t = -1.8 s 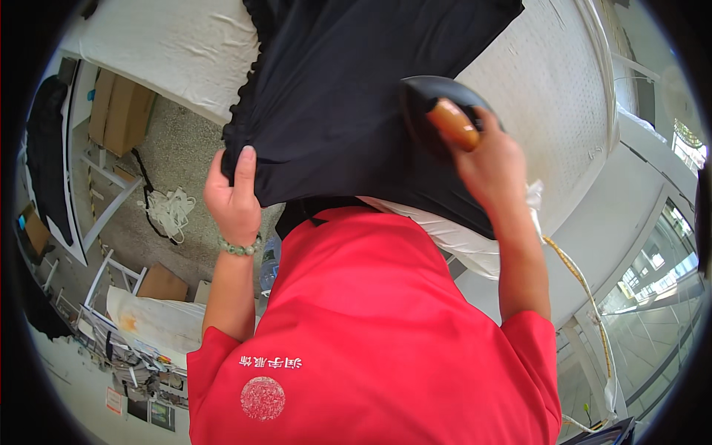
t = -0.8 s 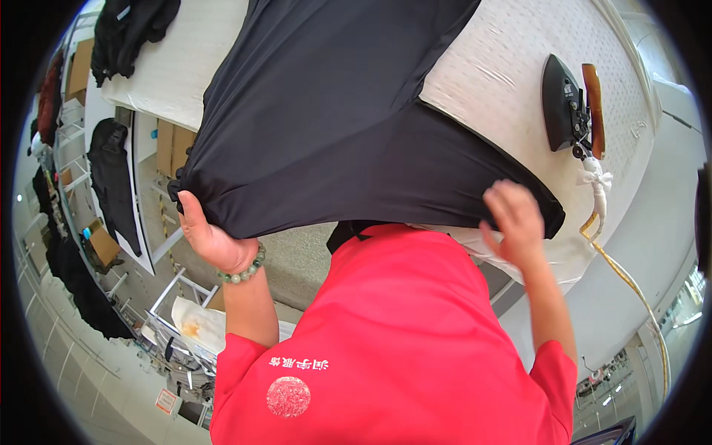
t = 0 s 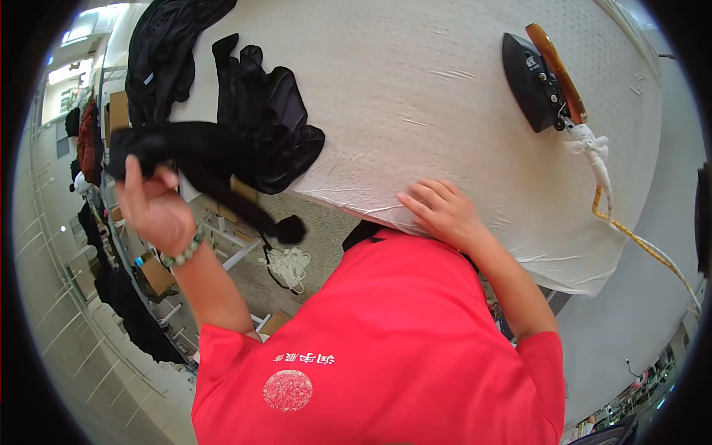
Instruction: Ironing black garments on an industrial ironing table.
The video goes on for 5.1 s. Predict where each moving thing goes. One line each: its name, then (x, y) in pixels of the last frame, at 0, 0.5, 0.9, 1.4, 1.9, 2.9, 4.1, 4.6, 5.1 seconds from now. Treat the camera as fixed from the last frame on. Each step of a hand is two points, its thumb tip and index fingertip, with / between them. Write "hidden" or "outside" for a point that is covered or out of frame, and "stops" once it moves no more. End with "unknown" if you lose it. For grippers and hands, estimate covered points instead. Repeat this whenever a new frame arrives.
steam iron with wooden handle: (541, 82) (541, 82) (541, 82) (541, 82) (541, 82) (500, 182) (597, 127) stops
black long-sleeved blouse: (245, 133) (162, 134) (160, 221) (346, 131) (375, 117) (377, 111) (390, 46) (256, 159) (288, 248)
left hand: (127, 165)/(133, 153) (64, 209)/(52, 163) (65, 312)/(64, 308) (337, 12)/(310, 4) (397, 68)/(379, 57) (408, 16)/(408, 27) unknown
right hand: (418, 221)/(405, 196) (264, 175)/(270, 163) (338, 269)/(332, 216) (560, 251)/(563, 249) (559, 189)/(568, 174) (515, 204)/(516, 165) (624, 98)/(640, 86) (370, 155)/(359, 92) (587, 164)/(576, 148)

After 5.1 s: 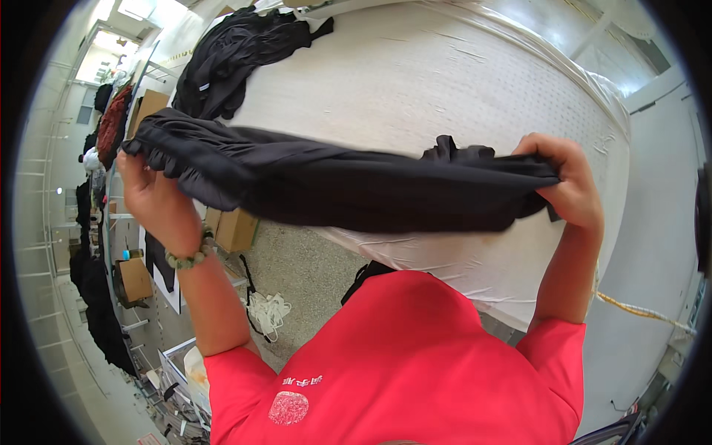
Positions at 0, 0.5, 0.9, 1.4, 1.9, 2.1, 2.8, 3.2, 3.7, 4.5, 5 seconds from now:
black long-sleeved blouse: (334, 184) (420, 210) (389, 207) (448, 258) (512, 118) (355, 116) (347, 121) (353, 128) (342, 122) (350, 158) (354, 152)
left hand: (167, 142)/(155, 121) (318, 211)/(331, 214) (261, 176)/(282, 162) (322, 150)/(338, 158) (228, 50)/(240, 48) (293, 172)/(287, 173) (258, 145)/(262, 148) (285, 178)/(286, 180) (256, 104)/(265, 102) (287, 180)/(284, 183) (281, 174)/(277, 178)
right hand: (521, 173)/(513, 164) (477, 209)/(484, 188) (504, 213)/(508, 199) (637, 295)/(644, 281) (582, 148)/(578, 131) (539, 244)/(541, 232) (532, 258)/(538, 249) (504, 267)/(508, 273) (504, 257)/(511, 252) (523, 268)/(518, 266) (536, 281)/(531, 260)

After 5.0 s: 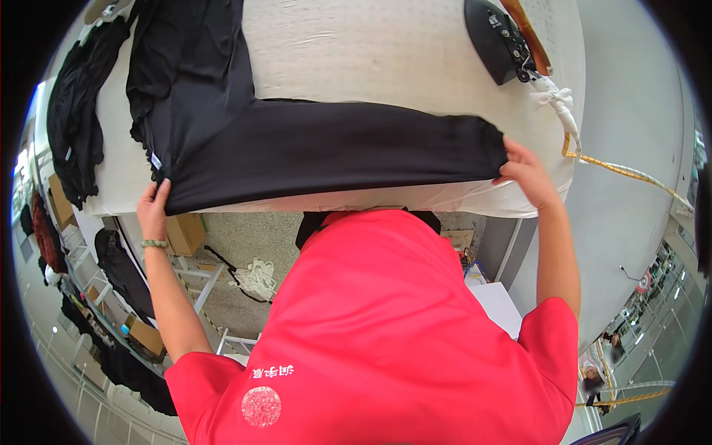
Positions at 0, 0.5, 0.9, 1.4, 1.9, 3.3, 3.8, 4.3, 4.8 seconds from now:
steam iron with wooden handle: (504, 40) (504, 40) (504, 40) (504, 40) (504, 40) (492, 37) (432, 88) (443, 100) (420, 100)
black long-sleeved blouse: (211, 111) (215, 106) (223, 97) (252, 132) (233, 134) (266, 139) (261, 147) (240, 146) (276, 133)
left hand: (164, 181)/(165, 184) (185, 189)/(182, 190) (199, 146)/(192, 133) (260, 115)/(256, 104) (263, 102)/(254, 96) (476, 163)/(488, 137) (475, 161)/(487, 138) (349, 121)/(353, 112) (272, 86)/(265, 78)
right hand: (504, 164)/(489, 137) (481, 169)/(474, 165) (492, 150)/(494, 146) (474, 157)/(480, 154) (484, 132)/(489, 131) (494, 27)/(514, 18) (447, 87)/(433, 57) (461, 104)/(448, 81) (431, 102)/(434, 85)

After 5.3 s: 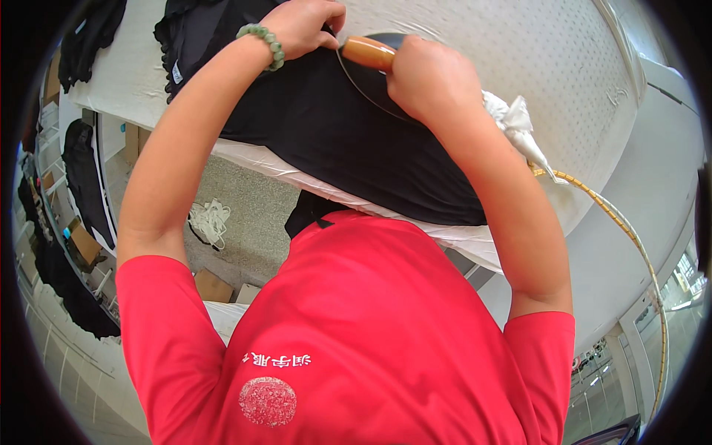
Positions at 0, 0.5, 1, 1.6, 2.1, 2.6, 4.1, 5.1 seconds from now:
steam iron with wooden handle: (380, 69) (479, 55) (512, 62) (513, 62) (513, 62) (513, 62) (324, 111) (261, 124)
black long-sleeved blouse: (295, 100) (282, 65) (255, 61) (275, 61) (284, 72) (248, 79) (241, 57) (238, 50)
left hand: (336, 44)/(326, 30) (198, 120)/(187, 105) (202, 114)/(197, 109) (206, 111)/(204, 109) (217, 108)/(206, 123) (201, 114)/(196, 127) (197, 117)/(194, 133) (189, 124)/(189, 129)
right hand: (406, 72)/(414, 68) (477, 33)/(491, 27) (514, 31)/(536, 24) (508, 194)/(510, 201) (522, 203)/(531, 205) (274, 75)/(261, 55) (298, 123)/(315, 91) (242, 141)/(255, 102)

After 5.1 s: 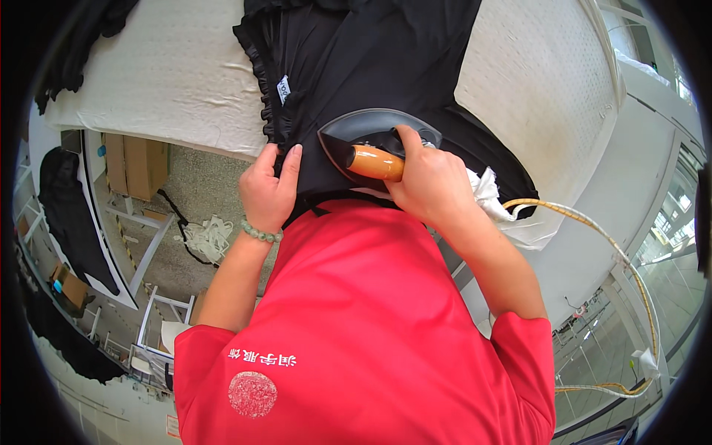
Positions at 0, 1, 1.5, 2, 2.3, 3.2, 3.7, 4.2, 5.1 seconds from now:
steam iron with wooden handle: (375, 150) (384, 125) (541, 88) (552, 100) (552, 100) (552, 100) (552, 100) (552, 100) (549, 92)
black long-sleeved blouse: (373, 72) (360, 61) (355, 104) (348, 102) (325, 162) (370, 65) (382, 52) (410, 62) (293, 62)
left hand: (298, 150)/(289, 155) (286, 165)/(279, 176) (273, 186)/(268, 198) (219, 194)/(229, 170) (184, 299)/(183, 269) outside outside outside (283, 172)/(282, 175)
right hand: (390, 175)/(403, 137) (401, 154)/(411, 119) (549, 82)/(560, 85) (490, 208)/(494, 189) (511, 203)/(509, 200) (530, 201)/(524, 200) (533, 203)/(528, 206) (530, 205)/(526, 208) (543, 103)/(578, 89)

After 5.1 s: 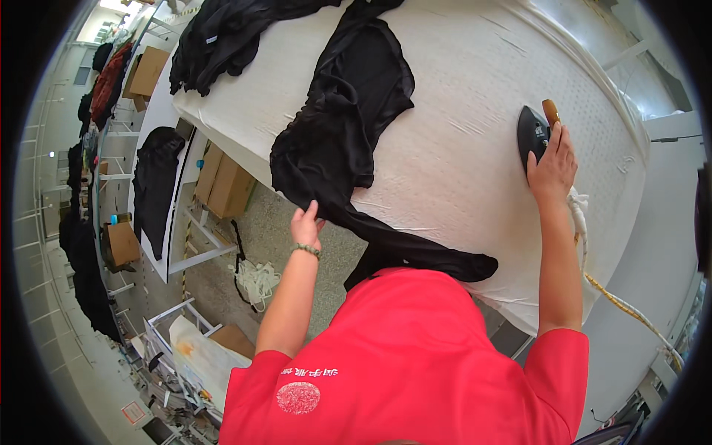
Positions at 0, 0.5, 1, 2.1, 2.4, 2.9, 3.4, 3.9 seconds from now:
steam iron with wooden handle: (537, 139) (555, 145) (555, 145) (555, 145) (550, 144) (579, 179) (585, 179) (585, 179)
black long-sleeved blouse: (339, 128) (235, 203) (245, 128) (408, 131) (408, 131) (402, 133) (402, 134) (405, 110)
left hand: (311, 196)/(311, 201) (141, 302)/(143, 251) (128, 102)/(151, 74) (342, 177)/(351, 160) (374, 194)/(379, 176) (370, 131)/(370, 126) (386, 62)/(382, 62) (282, 7)/(284, 14)
right hand: (539, 155)/(562, 125) (421, 153)/(413, 158) (336, 82)/(331, 82) (542, 171)/(569, 163) (559, 137)/(586, 124) (585, 180)/(609, 165) (371, 202)/(389, 186) (520, 172)/(520, 166)

